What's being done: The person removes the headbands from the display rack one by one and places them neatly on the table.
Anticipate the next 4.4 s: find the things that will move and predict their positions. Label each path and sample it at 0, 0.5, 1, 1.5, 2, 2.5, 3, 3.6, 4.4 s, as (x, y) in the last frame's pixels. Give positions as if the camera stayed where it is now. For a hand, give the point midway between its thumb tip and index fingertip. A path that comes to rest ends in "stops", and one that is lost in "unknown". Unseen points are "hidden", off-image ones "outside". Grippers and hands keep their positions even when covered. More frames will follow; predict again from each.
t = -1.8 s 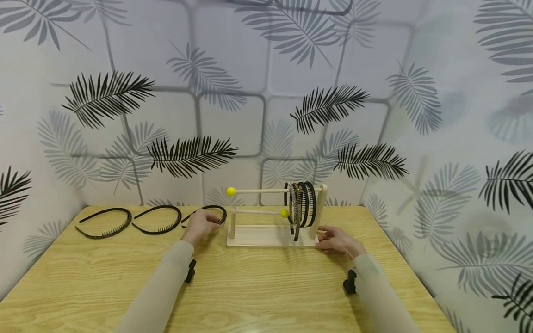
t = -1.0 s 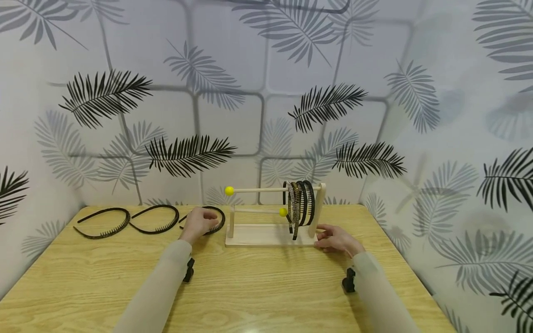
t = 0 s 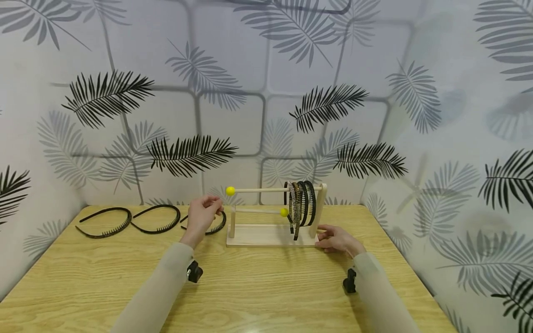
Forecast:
left hand: (228, 197) (229, 192) (242, 196) (262, 205) (270, 208) (283, 213) (293, 212) (292, 214) (287, 214)

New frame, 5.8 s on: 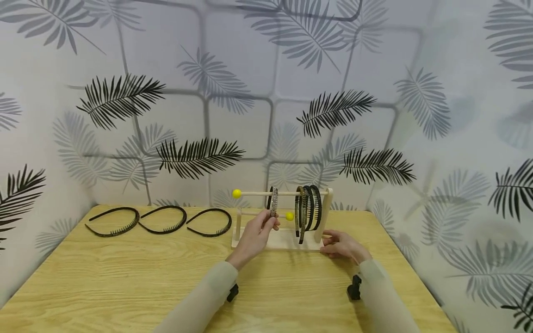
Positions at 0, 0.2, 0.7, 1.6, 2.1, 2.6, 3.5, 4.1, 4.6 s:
silver patterned headband: (272, 203) (271, 202) (265, 202) (249, 201) (240, 201) (233, 197) (209, 200) (194, 202) (184, 203)
left hand: (278, 214) (275, 213) (269, 212) (254, 208) (247, 207) (241, 205) (218, 205) (205, 209) (194, 210)

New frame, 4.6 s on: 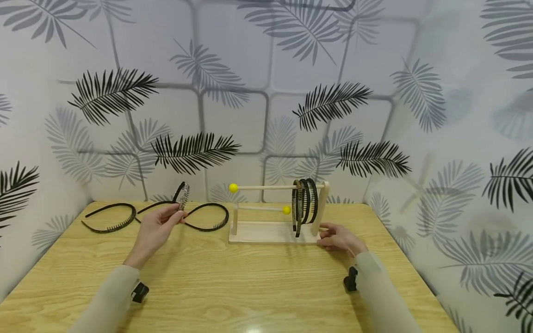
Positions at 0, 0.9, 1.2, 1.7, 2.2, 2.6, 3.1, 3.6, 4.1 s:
silver patterned headband: (180, 199) (160, 207) (153, 211) (139, 227) (129, 238) (119, 239) (104, 243) (93, 246) (86, 249)
left hand: (191, 206) (171, 213) (163, 216) (150, 226) (143, 238) (138, 242) (124, 247) (114, 250) (109, 255)

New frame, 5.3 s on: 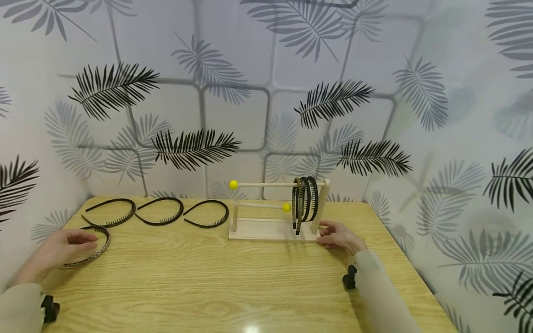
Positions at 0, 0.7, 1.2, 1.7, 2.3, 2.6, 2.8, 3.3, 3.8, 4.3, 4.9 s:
left hand: (115, 236) (141, 223) (160, 219) (182, 215) (203, 213) (213, 211) (220, 211) (237, 211) (254, 208) (267, 205) (280, 202)

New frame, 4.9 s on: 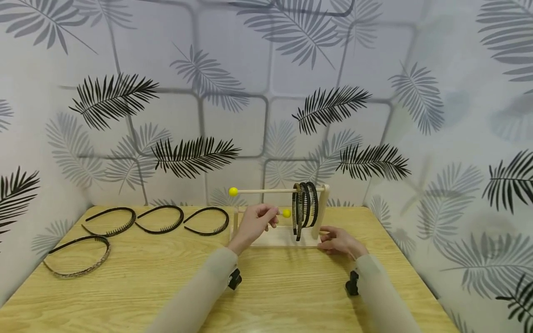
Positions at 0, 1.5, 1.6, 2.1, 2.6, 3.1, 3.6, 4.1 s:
brown patterned headband: (298, 208) (296, 204) (294, 203) (284, 198) (271, 197) (262, 198) (253, 196) (246, 195)
left hand: (279, 207) (298, 195) (297, 197) (294, 199) (282, 200) (274, 200) (265, 200) (257, 198)

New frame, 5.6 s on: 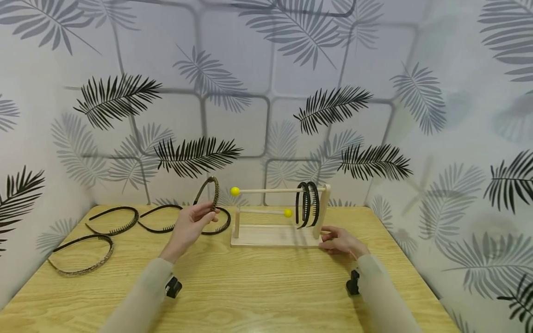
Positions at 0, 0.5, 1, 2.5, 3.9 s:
brown patterned headband: (207, 197) (196, 204) (185, 213) (156, 247) (151, 251)
left hand: (221, 204) (211, 211) (200, 219) (176, 254) (168, 260)

